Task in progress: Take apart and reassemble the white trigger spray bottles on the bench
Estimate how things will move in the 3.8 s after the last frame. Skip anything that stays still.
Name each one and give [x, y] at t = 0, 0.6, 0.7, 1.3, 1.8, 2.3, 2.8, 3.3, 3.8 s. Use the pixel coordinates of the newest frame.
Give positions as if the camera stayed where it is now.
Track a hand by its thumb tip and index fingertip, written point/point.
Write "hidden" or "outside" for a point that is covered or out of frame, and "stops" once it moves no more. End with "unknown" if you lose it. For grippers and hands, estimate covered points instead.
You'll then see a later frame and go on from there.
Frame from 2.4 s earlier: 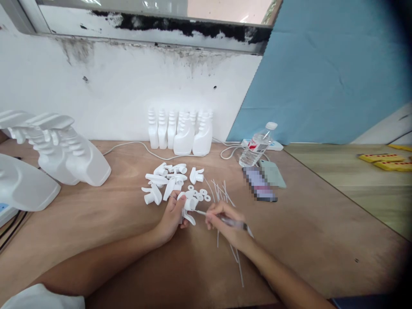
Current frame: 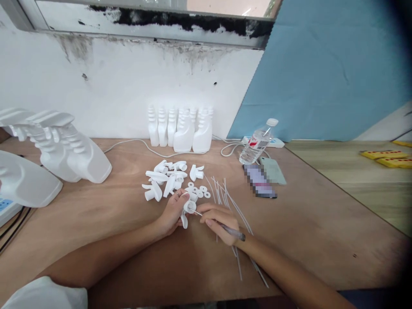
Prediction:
small screwdriver: [223, 227] [224, 228] [225, 225] [223, 226] [222, 236] [221, 233] [215, 235] [229, 218] [229, 219]
right hand: [208, 221]/[202, 225] [211, 222]/[210, 232] [210, 221]/[208, 231] [207, 218]/[205, 229] [208, 226]/[204, 234] [206, 222]/[202, 230] [203, 221]/[193, 224] [217, 205]/[207, 203] [215, 213]/[207, 210]

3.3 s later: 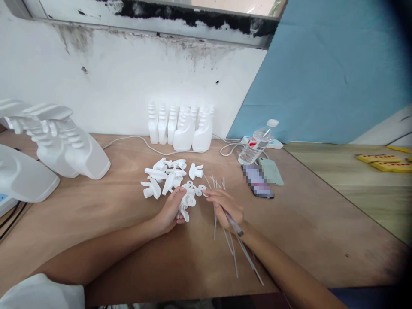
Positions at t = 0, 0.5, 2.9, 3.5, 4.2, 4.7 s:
small screwdriver: [227, 216] [227, 218] [221, 200] [237, 213] [227, 232] [242, 201]
white trigger spray head: [187, 202] [190, 203] [177, 216] stops
white plastic bottle: [26, 177] [26, 177] hidden [113, 215] [203, 275] [222, 260]
white trigger spray head: hidden hidden hidden [67, 119] [206, 216] [221, 191]
right hand: [216, 204]/[207, 202] [214, 211]/[206, 208] [216, 189]/[205, 186] [228, 198]/[216, 200] [208, 234]/[204, 225] [224, 196]/[220, 199]

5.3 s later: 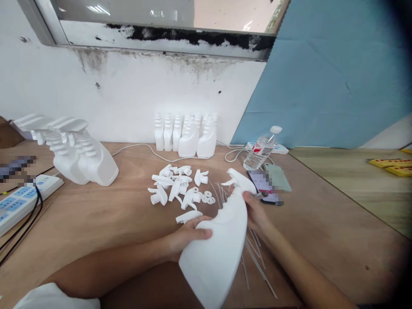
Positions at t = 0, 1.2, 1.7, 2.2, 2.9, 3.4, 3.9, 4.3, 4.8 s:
small screwdriver: [264, 202] hidden [275, 189] [259, 191] hidden hidden [254, 182] [249, 198] [238, 227]
white trigger spray head: [188, 217] [188, 217] [188, 217] [188, 217] [188, 217] [203, 226] [190, 216] [179, 211] [179, 211]
white plastic bottle: [216, 251] [200, 228] [183, 204] [168, 137] [170, 139] stops
white trigger spray head: [239, 180] [249, 183] [280, 166] [263, 168] [253, 173] [251, 171] [249, 170] [231, 190] [207, 223]
thin translucent dip tube: hidden hidden [247, 163] [257, 220] [248, 226] [240, 220] [241, 222] [242, 234] hidden
left hand: [213, 235]/[216, 224] [195, 212]/[217, 234] [177, 182]/[190, 187] [166, 144]/[163, 131] [164, 143]/[163, 136] [209, 238]/[210, 222] [198, 222]/[198, 210] [217, 234]/[223, 239] [208, 223]/[210, 217]
right hand: [242, 192]/[233, 193] [247, 199]/[239, 188] [283, 173]/[279, 170] [273, 174]/[264, 172] [256, 176]/[258, 183] [250, 177]/[245, 177] [247, 179]/[240, 180] [240, 192]/[230, 199] [227, 226]/[214, 210]

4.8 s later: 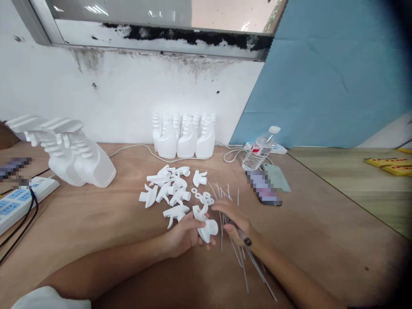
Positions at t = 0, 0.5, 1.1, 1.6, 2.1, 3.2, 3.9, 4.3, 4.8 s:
small screwdriver: [237, 229] [240, 210] [234, 217] [234, 220] [235, 227] [228, 238] [233, 197] stops
white trigger spray head: [205, 225] [202, 228] [203, 227] [199, 222] [199, 221] [197, 217] [203, 223] [212, 251] [187, 216]
left hand: [206, 225]/[209, 218] [205, 221]/[206, 222] [206, 217]/[210, 221] [202, 216]/[203, 216] [201, 215]/[202, 215] [199, 208]/[202, 214] [202, 219]/[206, 214] [206, 245]/[218, 246] unknown
right hand: [226, 229]/[213, 212] [235, 202]/[231, 211] [217, 211]/[223, 228] [223, 207]/[219, 223] [226, 213]/[218, 227] [215, 225]/[203, 222] [226, 187]/[221, 189] stops

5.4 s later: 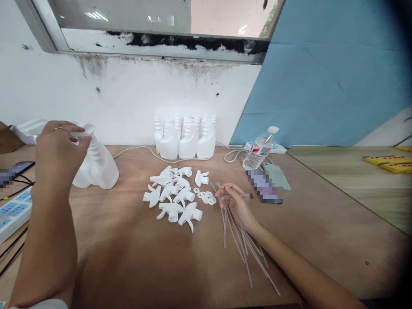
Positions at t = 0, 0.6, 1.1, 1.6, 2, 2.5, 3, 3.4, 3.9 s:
small screwdriver: [234, 196] [233, 206] [239, 221] [251, 197] [247, 197] [250, 196] [245, 192] [250, 195] hidden
white plastic bottle: [99, 166] [163, 256] [211, 278] [206, 236] [202, 237] [203, 244] [202, 242] [201, 243] [185, 205]
white trigger spray head: [79, 132] [158, 170] [219, 225] [236, 177] [234, 180] [233, 180] [239, 179] [238, 181] [289, 162]
left hand: [90, 138]/[88, 134] [145, 155]/[143, 151] [212, 210]/[217, 211] [219, 235]/[208, 209] [215, 233]/[206, 210] [215, 230]/[208, 210] [214, 233]/[208, 211] [213, 230]/[208, 212] [193, 184]/[193, 194]
right hand: [227, 187]/[224, 190] [229, 199]/[218, 206] [227, 246]/[215, 221] [237, 185]/[229, 186] [233, 189]/[226, 189] [237, 188]/[227, 188] [239, 191]/[229, 187] [240, 192]/[229, 187] [290, 167]/[285, 162]

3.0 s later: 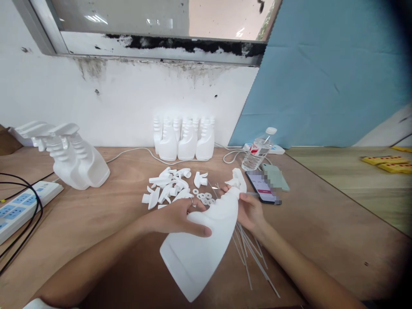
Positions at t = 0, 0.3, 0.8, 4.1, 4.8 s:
small screwdriver: [243, 193] [249, 196] hidden [251, 199] [230, 237]
white plastic bottle: [201, 245] [200, 246] [183, 207] [208, 149] [208, 149]
white trigger spray head: [237, 180] [236, 182] [286, 163] [234, 175] [198, 217]
thin translucent dip tube: hidden hidden [241, 172] [241, 226] hidden
left hand: [212, 235]/[206, 212] [211, 232]/[207, 214] [191, 186]/[191, 196] unknown
right hand: [238, 192]/[227, 188] [238, 193]/[228, 188] [287, 168]/[283, 162] [234, 187]/[234, 176] [210, 229]/[202, 209]

